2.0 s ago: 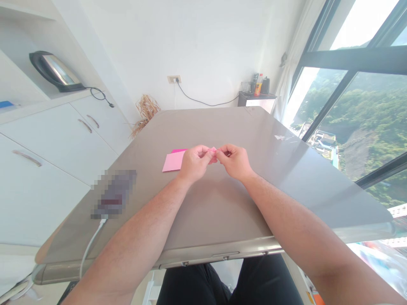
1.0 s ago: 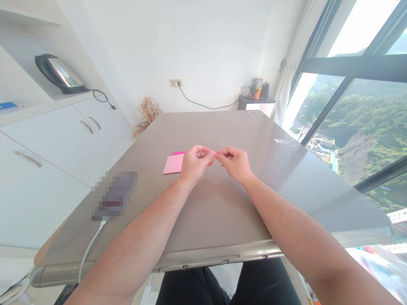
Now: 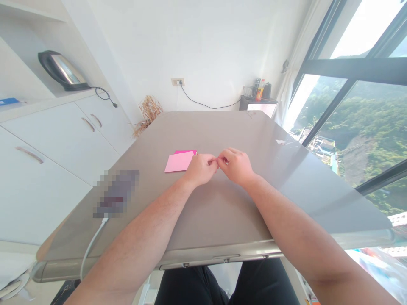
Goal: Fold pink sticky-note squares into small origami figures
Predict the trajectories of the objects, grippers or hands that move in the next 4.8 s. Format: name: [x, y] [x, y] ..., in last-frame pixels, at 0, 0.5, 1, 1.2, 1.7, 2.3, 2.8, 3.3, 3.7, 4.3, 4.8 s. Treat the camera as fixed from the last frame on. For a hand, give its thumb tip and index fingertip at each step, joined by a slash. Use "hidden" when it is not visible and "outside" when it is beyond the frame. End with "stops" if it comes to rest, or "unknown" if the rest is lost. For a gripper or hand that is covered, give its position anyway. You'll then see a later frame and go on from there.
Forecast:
left hand: [215, 163]/[217, 171] [216, 160]/[219, 164] [218, 158]/[220, 164] [216, 158]/[220, 163] [216, 152]/[218, 157] [215, 154]/[217, 157] [219, 155]/[220, 161] [215, 155]/[219, 158] [216, 155]/[220, 159] [218, 152]/[218, 160] [219, 156]/[218, 157]
right hand: [222, 159]/[221, 164] [221, 157]/[218, 160] [220, 155]/[221, 162] [221, 156]/[218, 163] [219, 159]/[211, 156] [220, 154]/[222, 156] [224, 156]/[223, 161] [222, 155]/[215, 159] [221, 154]/[219, 157] stops

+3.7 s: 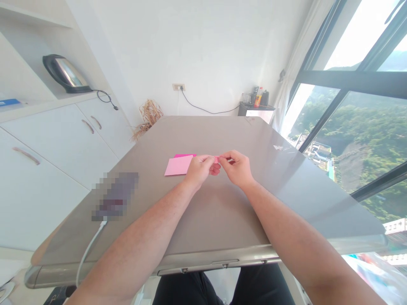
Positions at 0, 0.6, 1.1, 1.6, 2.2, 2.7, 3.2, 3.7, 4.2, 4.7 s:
left hand: [216, 159]/[220, 163] [218, 156]/[218, 164] [218, 161]/[218, 161] [216, 162]/[215, 162] [211, 154]/[210, 155] [213, 154]/[211, 157] [213, 152]/[211, 155] [217, 161]/[210, 159] stops
right hand: [221, 159]/[219, 161] [219, 162]/[219, 163] [221, 162]/[220, 162] [222, 163]/[220, 165] [224, 158]/[227, 158] [217, 162]/[220, 160] [221, 160]/[224, 160] [214, 162]/[222, 161] [215, 163]/[221, 163] [213, 164]/[220, 164]

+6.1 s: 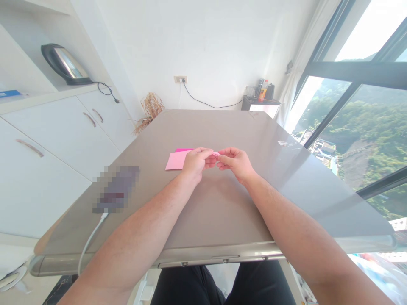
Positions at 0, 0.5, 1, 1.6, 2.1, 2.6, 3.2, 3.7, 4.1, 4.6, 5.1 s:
left hand: [214, 152]/[213, 153] [215, 152]/[213, 150] [216, 150]/[214, 149] [219, 155]/[216, 150] [219, 155]/[217, 149] [220, 155]/[218, 149] [219, 152]/[218, 149] [220, 154]/[220, 151] [215, 149]/[214, 150] [215, 149]/[214, 152] [223, 156]/[218, 155]
right hand: [215, 157]/[219, 155] [218, 157]/[221, 152] [218, 157]/[219, 155] [221, 157]/[220, 160] [221, 156]/[220, 159] [223, 155]/[221, 158] [219, 157]/[219, 160] [225, 154]/[224, 158] [219, 156]/[218, 158] stops

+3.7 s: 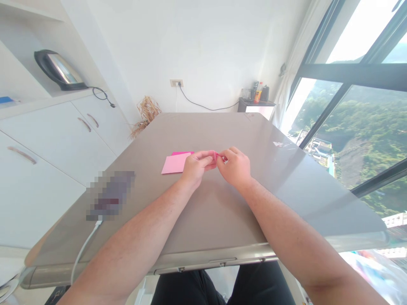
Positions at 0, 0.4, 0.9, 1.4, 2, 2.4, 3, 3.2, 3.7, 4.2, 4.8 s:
right hand: [220, 156]/[220, 161] [214, 158]/[214, 161] [214, 159]/[217, 162] [217, 159]/[217, 153] [214, 161]/[216, 164] [217, 160]/[217, 165] [216, 158]/[217, 164] [218, 157]/[219, 162] [218, 159]/[214, 162] [217, 160]/[216, 164] [218, 160]/[217, 165]

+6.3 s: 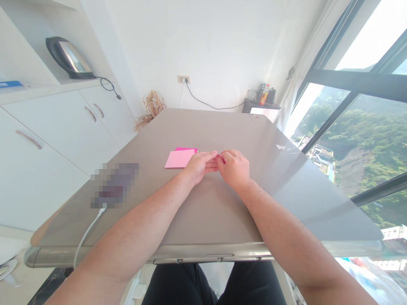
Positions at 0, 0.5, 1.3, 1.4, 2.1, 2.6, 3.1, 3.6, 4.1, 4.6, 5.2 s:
small folded bright pink paper: [221, 158] [214, 153] [211, 153] [211, 153] [284, 145] [284, 149] [283, 149] [283, 149] [283, 149] [285, 149] [218, 156]
left hand: [218, 151]/[220, 158] [209, 146]/[214, 152] [208, 144]/[212, 151] [209, 144]/[213, 151] [221, 161]/[219, 163] [221, 160]/[218, 164] [220, 161]/[218, 164] [221, 161]/[218, 163] [222, 161]/[219, 163] [221, 162]/[219, 163] [213, 149]/[220, 154]
right hand: [221, 156]/[220, 162] [217, 157]/[218, 155] [218, 159]/[215, 163] [219, 160]/[215, 162] [289, 149]/[285, 149] [287, 151]/[286, 152] [286, 151]/[285, 152] [284, 150]/[285, 152] [284, 150]/[285, 152] [287, 152]/[285, 153] [229, 161]/[226, 166]

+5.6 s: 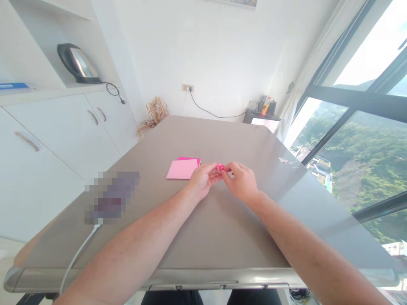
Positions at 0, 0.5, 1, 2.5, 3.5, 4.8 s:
small folded bright pink paper: [221, 168] [222, 169] [222, 169] [222, 173] [219, 171] [289, 159]
left hand: [219, 164]/[221, 166] [220, 165]/[217, 168] [221, 164]/[218, 168] [225, 175]/[224, 172] [221, 174]/[221, 167] [225, 177]/[225, 173]
right hand: [224, 170]/[224, 173] [222, 168]/[220, 173] [223, 169]/[221, 173] [224, 172]/[223, 173] [223, 172]/[223, 170] [293, 162]/[291, 163]

